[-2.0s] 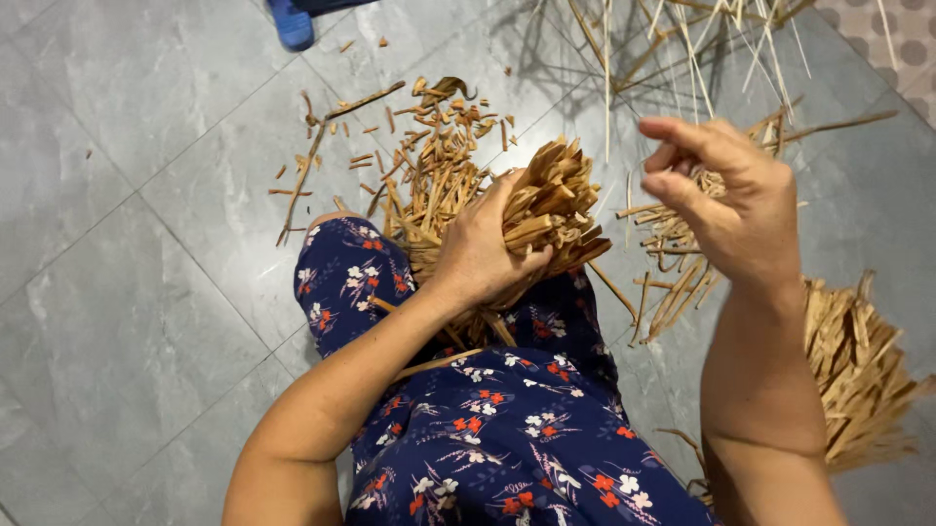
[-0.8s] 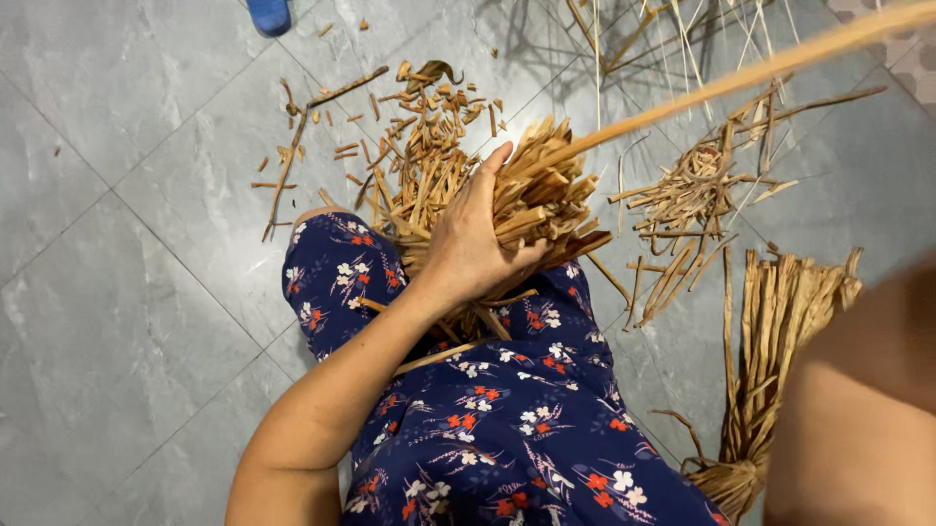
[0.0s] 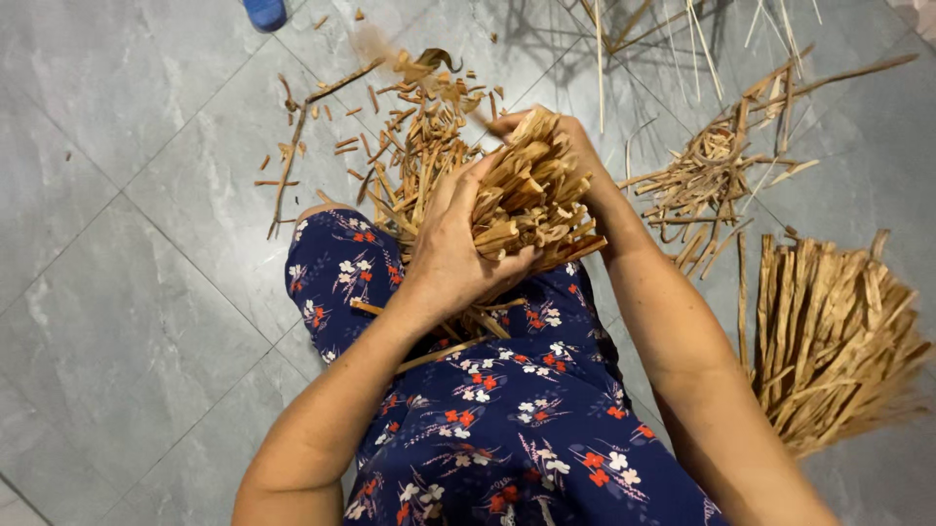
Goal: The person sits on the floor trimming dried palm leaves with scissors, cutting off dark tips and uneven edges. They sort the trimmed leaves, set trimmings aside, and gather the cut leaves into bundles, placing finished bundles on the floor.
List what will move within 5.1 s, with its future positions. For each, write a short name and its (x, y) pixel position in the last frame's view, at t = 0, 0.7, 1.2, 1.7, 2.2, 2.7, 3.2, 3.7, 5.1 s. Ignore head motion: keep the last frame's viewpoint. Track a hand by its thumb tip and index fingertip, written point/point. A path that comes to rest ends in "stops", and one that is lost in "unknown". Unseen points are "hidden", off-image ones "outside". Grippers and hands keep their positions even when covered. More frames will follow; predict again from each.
bundle of dried palm leaves: (524, 197) (514, 196) (516, 189) (504, 263) (496, 207) (491, 207) (473, 205) (460, 191) (470, 199)
long palm leaf strip: (446, 96) (438, 200) (438, 200) (395, 250) (444, 176) (437, 183) (428, 186) (427, 203) (472, 228)
left hand: (529, 252)/(488, 153) (530, 240)/(453, 143) (521, 219)/(454, 147) (450, 254)/(443, 223) (418, 222)/(368, 200) (380, 215)/(390, 194) (364, 247)/(390, 250) (439, 309)/(451, 293) (567, 254)/(567, 240)
right hand: (515, 146)/(503, 138) (647, 256)/(644, 241) (474, 293)/(449, 269) (409, 203)/(406, 189) (439, 107)/(433, 112) (448, 83)/(436, 94) (457, 18)/(448, 39) (436, 32)/(429, 47) (601, 230)/(611, 219)

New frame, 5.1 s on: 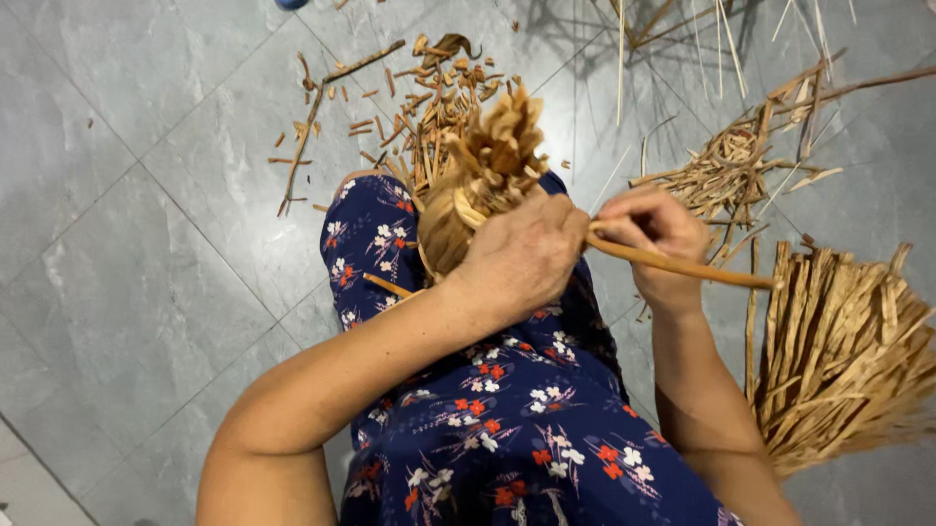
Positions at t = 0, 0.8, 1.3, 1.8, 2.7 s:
bundle of dried palm leaves: (475, 183) (465, 177) (441, 161) (448, 168) (459, 188)
long palm leaf strip: (475, 212) (453, 212) (420, 196) (439, 201) (472, 207)
left hand: (570, 244)/(570, 229) (527, 258)/(538, 244) (501, 245)/(506, 232) (492, 255)/(508, 244) (481, 290)/(481, 275)
right hand: (606, 222)/(616, 211) (555, 231)/(547, 221) (509, 200)/(509, 207) (505, 219)/(497, 209) (537, 152)/(519, 159)

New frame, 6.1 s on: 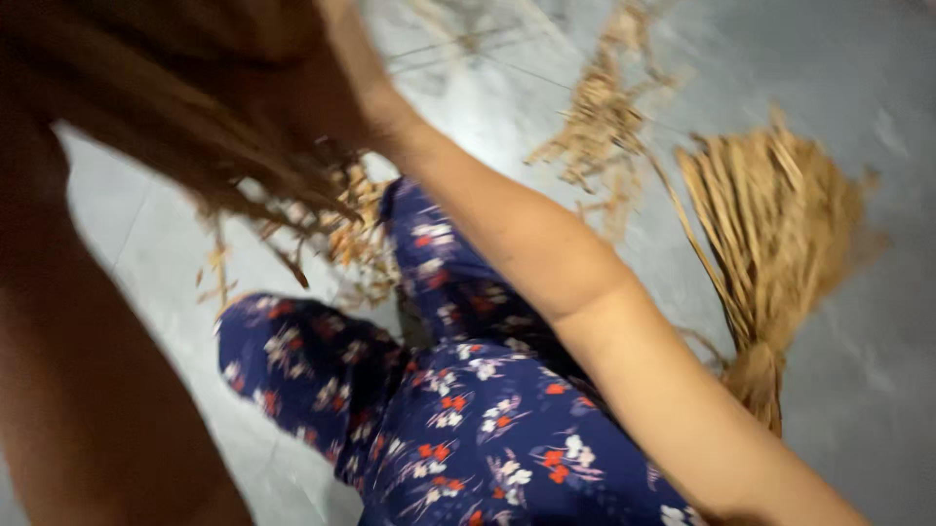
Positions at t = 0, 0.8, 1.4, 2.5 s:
bundle of dried palm leaves: (190, 95) (491, 13) (537, 12) (727, 105)
right hand: (206, 83)/(229, 17) (508, 69)/outside (501, 233)/(577, 161) (764, 51)/(892, 14)

